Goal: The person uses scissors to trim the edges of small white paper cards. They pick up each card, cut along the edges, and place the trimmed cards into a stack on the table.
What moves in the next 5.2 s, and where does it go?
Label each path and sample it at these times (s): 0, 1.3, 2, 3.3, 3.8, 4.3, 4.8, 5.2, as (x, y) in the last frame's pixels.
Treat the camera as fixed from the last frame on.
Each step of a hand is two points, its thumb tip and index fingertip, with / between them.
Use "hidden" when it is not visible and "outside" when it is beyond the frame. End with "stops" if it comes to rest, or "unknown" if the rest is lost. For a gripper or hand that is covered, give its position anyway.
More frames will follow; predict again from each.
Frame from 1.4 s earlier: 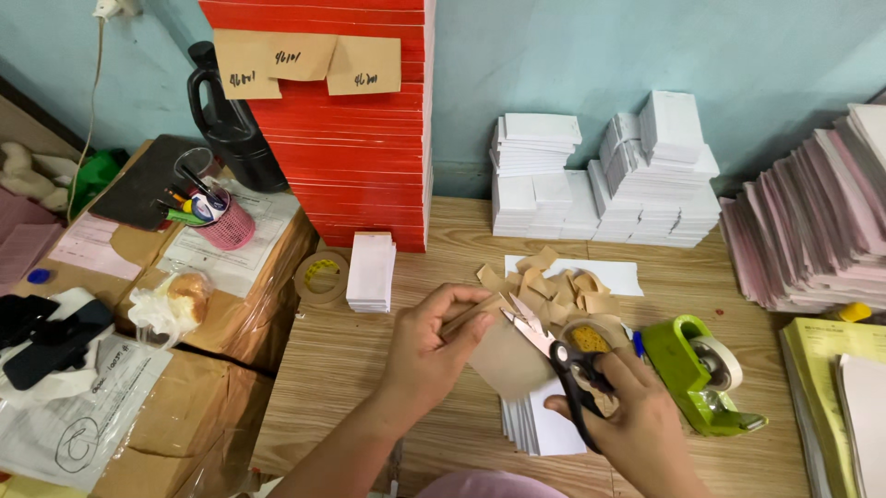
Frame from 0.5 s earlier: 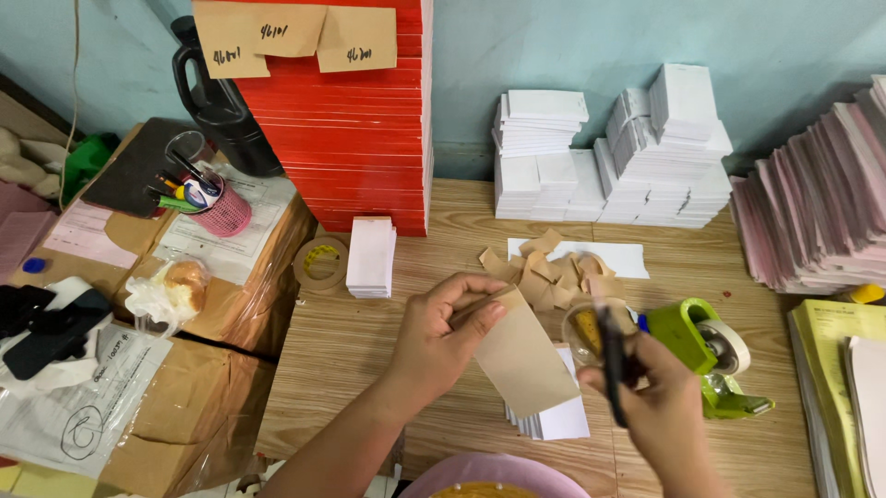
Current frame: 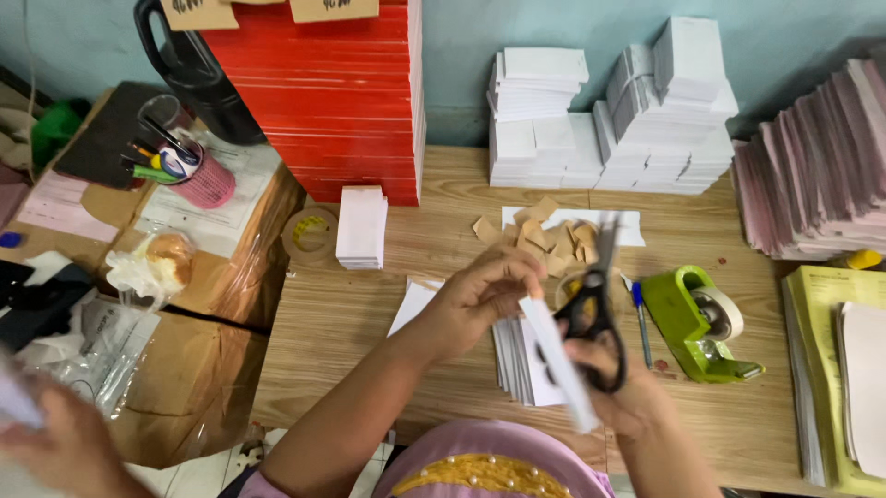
black-handled scissors: (595, 302) (481, 313) (455, 312) (564, 331) (560, 337) (560, 345) (583, 308) (566, 298)
white card pad with brown backing: (556, 360) (371, 333) (375, 340) (539, 339) (468, 381) (448, 388) (513, 310) (527, 302)
left hand: (525, 296)/(535, 298) (374, 288)/(368, 282) (357, 286)/(370, 270) (511, 291)/(528, 280) (499, 303)/(516, 292) (496, 316)/(517, 314) (500, 266)/(503, 252) (515, 259)/(513, 245)
right hand: (563, 351)/(562, 326) (474, 340)/(488, 311) (469, 336)/(484, 321) (575, 371)/(578, 350) (546, 377)/(572, 338) (549, 388)/(581, 351) (566, 355)/(614, 347) (548, 341)/(600, 334)

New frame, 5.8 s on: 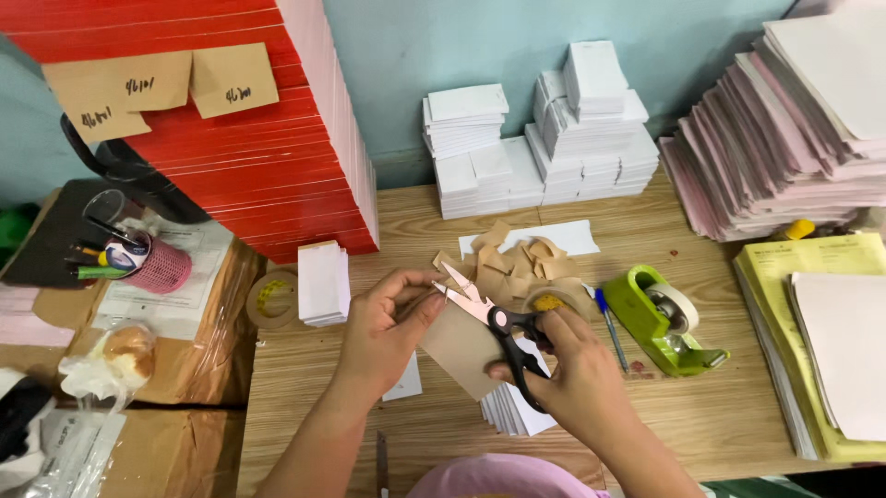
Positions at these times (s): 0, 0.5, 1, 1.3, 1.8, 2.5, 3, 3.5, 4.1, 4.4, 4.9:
black-handled scissors: (501, 326) (565, 299) (578, 341) (551, 343) (526, 356) (532, 317) (530, 351) (526, 341) (562, 331) (520, 350) (526, 347)
white card pad with brown backing: (461, 346) (483, 370) (545, 374) (536, 380) (506, 379) (493, 373) stops
white card pad with brown backing: (404, 376) (404, 376) (404, 376) (404, 376) (404, 376) (401, 361) (406, 372) (404, 333) (435, 340) (371, 378) (344, 386)
stack of white card pads: (515, 403) (515, 403) (515, 403) (513, 385) (503, 381) (469, 378) stops
left hand: (442, 301)/(443, 282) (452, 315)/(460, 308) (484, 350)/(466, 325) (507, 373)/(477, 355) (518, 375)/(498, 359) (407, 340)/(398, 303) (408, 365)/(391, 330) (399, 322)/(411, 318) (450, 303)/(451, 306) (426, 305)/(443, 302) (448, 310)/(462, 311)
right hand: (490, 374)/(537, 348) (556, 344)/(545, 341) (562, 366)/(572, 355) (540, 375)/(563, 372) (507, 371)/(514, 371) (524, 352)/(542, 353) (508, 371)/(542, 373) (502, 360)/(514, 347) (511, 370)/(525, 369) (509, 383)/(529, 360) (525, 376)/(535, 369)

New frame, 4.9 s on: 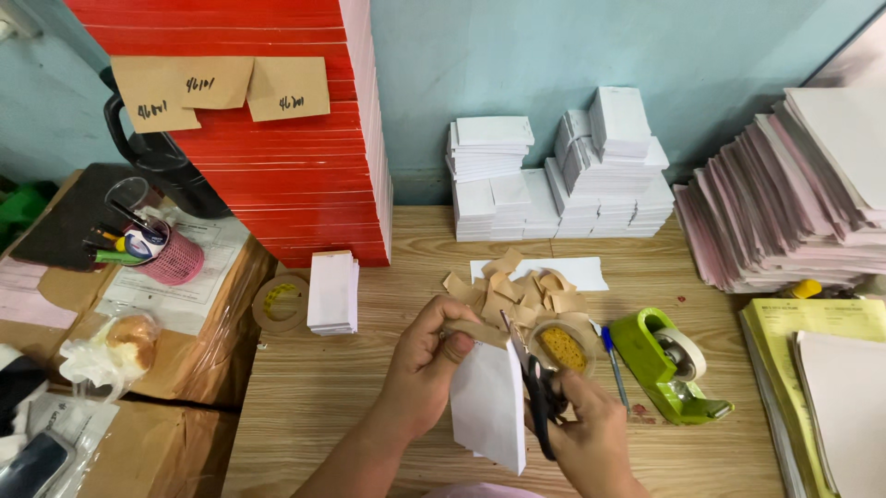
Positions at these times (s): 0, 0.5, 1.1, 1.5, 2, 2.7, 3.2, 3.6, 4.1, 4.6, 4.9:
black-handled scissors: (533, 376) (541, 384) (547, 384) (546, 384) (544, 381) (543, 382) (550, 384) (572, 355) (528, 396) (538, 394) (540, 407)
white card pad with brown backing: (489, 397) (503, 403) (504, 409) (497, 408) (497, 414) (494, 424) (452, 433) (489, 383) (494, 425) (493, 427) (440, 450)
left hand: (468, 331)/(478, 333) (478, 338)/(489, 340) (487, 339)/(496, 346) (487, 339)/(493, 344) (490, 344)/(493, 345) (492, 351)/(490, 354) (479, 343)/(482, 348) (486, 337)/(480, 322) (477, 358)/(477, 342) (484, 360)/(484, 350) (478, 374)/(474, 372)
right hand: (530, 406)/(540, 400) (540, 402)/(551, 399) (553, 400)/(562, 394) (548, 399)/(559, 402) (545, 395)/(561, 398) (537, 397)/(562, 406) (531, 404)/(571, 404) (516, 405)/(529, 387) (531, 432)/(547, 420) (527, 421)/(563, 427) (527, 445)/(557, 416)

